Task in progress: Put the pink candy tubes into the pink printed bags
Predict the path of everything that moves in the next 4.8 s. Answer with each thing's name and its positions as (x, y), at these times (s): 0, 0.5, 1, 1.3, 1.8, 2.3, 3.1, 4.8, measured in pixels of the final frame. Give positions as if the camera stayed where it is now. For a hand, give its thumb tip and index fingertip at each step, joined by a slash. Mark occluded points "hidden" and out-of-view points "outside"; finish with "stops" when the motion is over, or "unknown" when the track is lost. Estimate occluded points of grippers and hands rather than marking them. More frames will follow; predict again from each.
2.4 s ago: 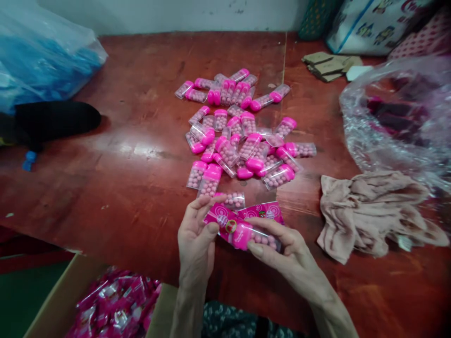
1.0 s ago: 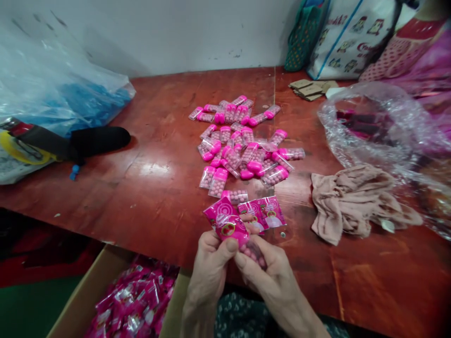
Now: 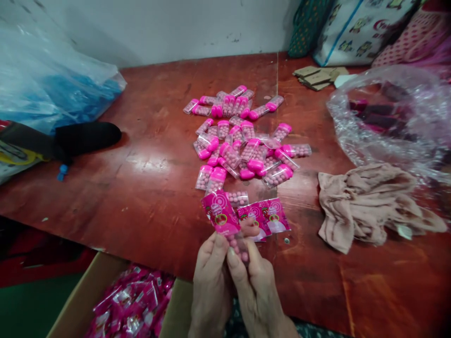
clear candy tube with pink cap: (235, 241) (242, 239) (241, 240) (246, 234) (245, 234) (228, 227) (230, 230) (185, 236)
pink printed bag: (222, 213) (239, 212) (239, 210) (253, 210) (246, 213) (211, 205) (210, 216) (172, 230)
left hand: (226, 231)/(240, 228) (247, 238)/(249, 224) (238, 230)/(241, 227) (250, 239)/(249, 240) (243, 236)/(247, 235) (218, 225)/(220, 219) (227, 221)/(233, 226) (175, 244)/(191, 236)
right hand: (232, 257)/(226, 245) (246, 221)/(240, 230) (245, 226)/(236, 232) (246, 222)/(245, 232) (236, 224)/(239, 233) (235, 237)/(228, 222) (238, 246)/(231, 231) (242, 246)/(236, 252)

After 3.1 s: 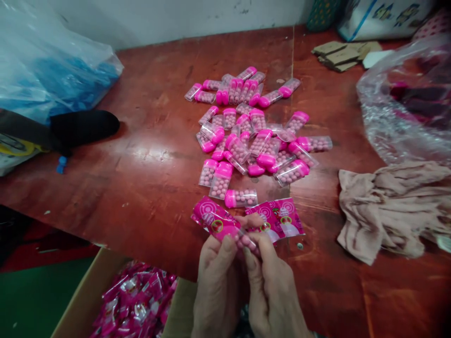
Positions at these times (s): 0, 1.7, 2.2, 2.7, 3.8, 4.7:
clear candy tube with pink cap: (238, 237) (187, 240) hidden hidden hidden hidden
pink printed bag: (216, 220) (173, 233) hidden hidden hidden hidden
pink printed bag: (261, 220) (261, 220) (261, 220) (261, 220) (265, 223) (271, 249)
left hand: (235, 228)/(242, 232) (177, 250)/(194, 239) (210, 258)/(205, 244) (268, 238)/(263, 220) (266, 238)/(265, 221) (269, 234)/(269, 235)
right hand: (248, 256)/(240, 237) (253, 257)/(246, 261) unknown

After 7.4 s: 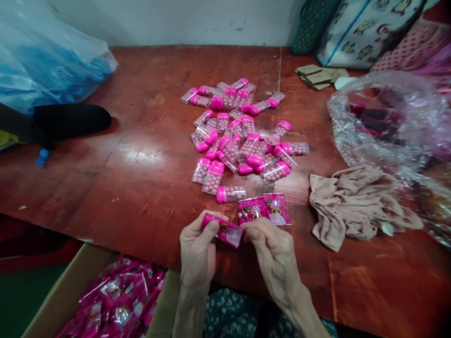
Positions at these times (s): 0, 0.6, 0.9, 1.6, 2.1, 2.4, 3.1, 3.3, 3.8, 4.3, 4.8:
clear candy tube with pink cap: (231, 193) (234, 188) (236, 222) (243, 236) (246, 231) (246, 230) (241, 235) (242, 234) (243, 235) (244, 228) (247, 234)
pink printed bag: (223, 230) (192, 224) (197, 220) (213, 227) (216, 220) (214, 220) (212, 223) (211, 220) (212, 225) (214, 211) (223, 209)
left hand: (221, 220)/(222, 218) (186, 214)/(188, 213) (189, 212)/(192, 211) (209, 215)/(215, 210) (218, 216)/(219, 209) (222, 226)/(221, 218) (221, 231)/(219, 234) (218, 229)/(219, 230) (223, 238)/(220, 242) (222, 222)/(209, 207) (236, 222)/(238, 221)
right hand: (250, 225)/(242, 232) (235, 197)/(240, 188) (230, 231)/(243, 220) (241, 247)/(241, 225) (241, 240)/(245, 220) (242, 241)/(246, 220) (236, 244)/(243, 227) (236, 243)/(244, 227) (239, 243)/(246, 225) (238, 235)/(249, 221) (238, 244)/(251, 228)

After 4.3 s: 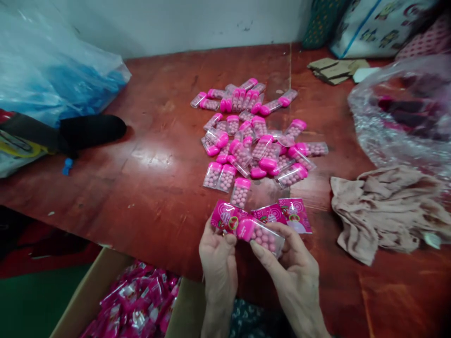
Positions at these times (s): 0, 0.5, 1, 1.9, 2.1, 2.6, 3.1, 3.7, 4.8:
clear candy tube with pink cap: (260, 237) (265, 243) (262, 235) (251, 253) (102, 289) hidden hidden hidden hidden
pink printed bag: (228, 219) (238, 217) (246, 216) (242, 239) (100, 284) hidden hidden hidden hidden
pink printed bag: (268, 216) (268, 216) (268, 216) (268, 216) (268, 216) (268, 216) (270, 224) (279, 242) (237, 243)
left hand: (237, 232)/(223, 214) (253, 231)/(254, 230) (256, 230)/(259, 234) (238, 259)/(240, 259) (126, 288)/(143, 281) (283, 252)/(284, 238) (267, 242)/(264, 225) (277, 249)/(269, 222) (231, 235)/(223, 231)
right hand: (255, 245)/(265, 229) (255, 254)/(269, 238) (262, 250)/(269, 227) (249, 266)/(251, 249) (330, 226)/(335, 210) (362, 215)/(356, 224) (286, 221)/(284, 234) (293, 236)/(290, 254) (251, 244)/(246, 259)

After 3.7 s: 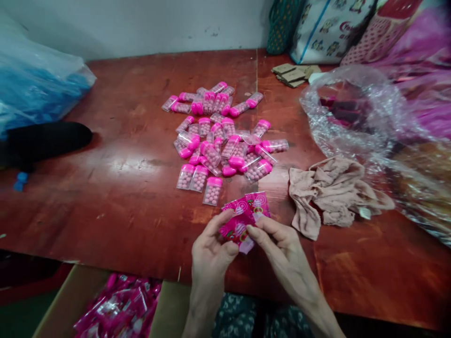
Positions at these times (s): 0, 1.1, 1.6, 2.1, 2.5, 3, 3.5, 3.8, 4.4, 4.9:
clear candy tube with pink cap: (212, 191) (212, 191) (212, 191) (215, 199) (213, 241) (213, 237) (213, 237) (215, 234) (211, 228) (203, 229)
pink printed bag: (238, 232) (200, 239) (190, 241) (159, 235) (173, 234) (182, 231) (189, 232) (186, 227) (185, 213) (177, 213)
left hand: (234, 238)/(231, 216) (196, 232)/(190, 229) (182, 236)/(182, 238) (148, 232)/(150, 232) (165, 231)/(163, 229) (175, 223)/(173, 222) (177, 222)/(176, 220) (184, 223)/(169, 210) (194, 221)/(202, 219) (186, 228)/(199, 220)
right hand: (252, 225)/(250, 242) (217, 238)/(212, 252) (214, 220)/(212, 230) (210, 208)/(211, 193) (213, 253)/(204, 228) (220, 244)/(208, 223) (219, 237)/(201, 227) (223, 238)/(216, 219) (219, 235)/(212, 216) (213, 248)/(207, 221)

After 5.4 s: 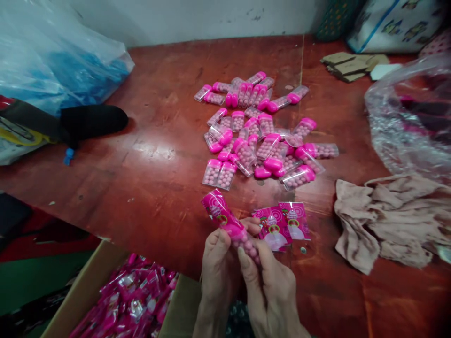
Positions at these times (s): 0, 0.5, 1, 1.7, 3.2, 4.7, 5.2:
clear candy tube with pink cap: (243, 241) (247, 248) (241, 248) (233, 257) (254, 300) (230, 287) (230, 287)
pink printed bag: (221, 214) (229, 220) (223, 222) (207, 234) (259, 253) (210, 250) (210, 252)
left hand: (225, 229)/(242, 229) (233, 235)/(245, 232) (227, 234)/(237, 235) (229, 256)/(240, 245) (264, 306)/(265, 305) (220, 271)/(230, 267) (214, 268)/(235, 255)
right hand: (247, 256)/(237, 248) (252, 258)/(243, 266) (242, 257)/(234, 260) (237, 268)/(226, 251) (261, 284)/(256, 292) (237, 296)/(229, 300) (244, 295)/(239, 309)

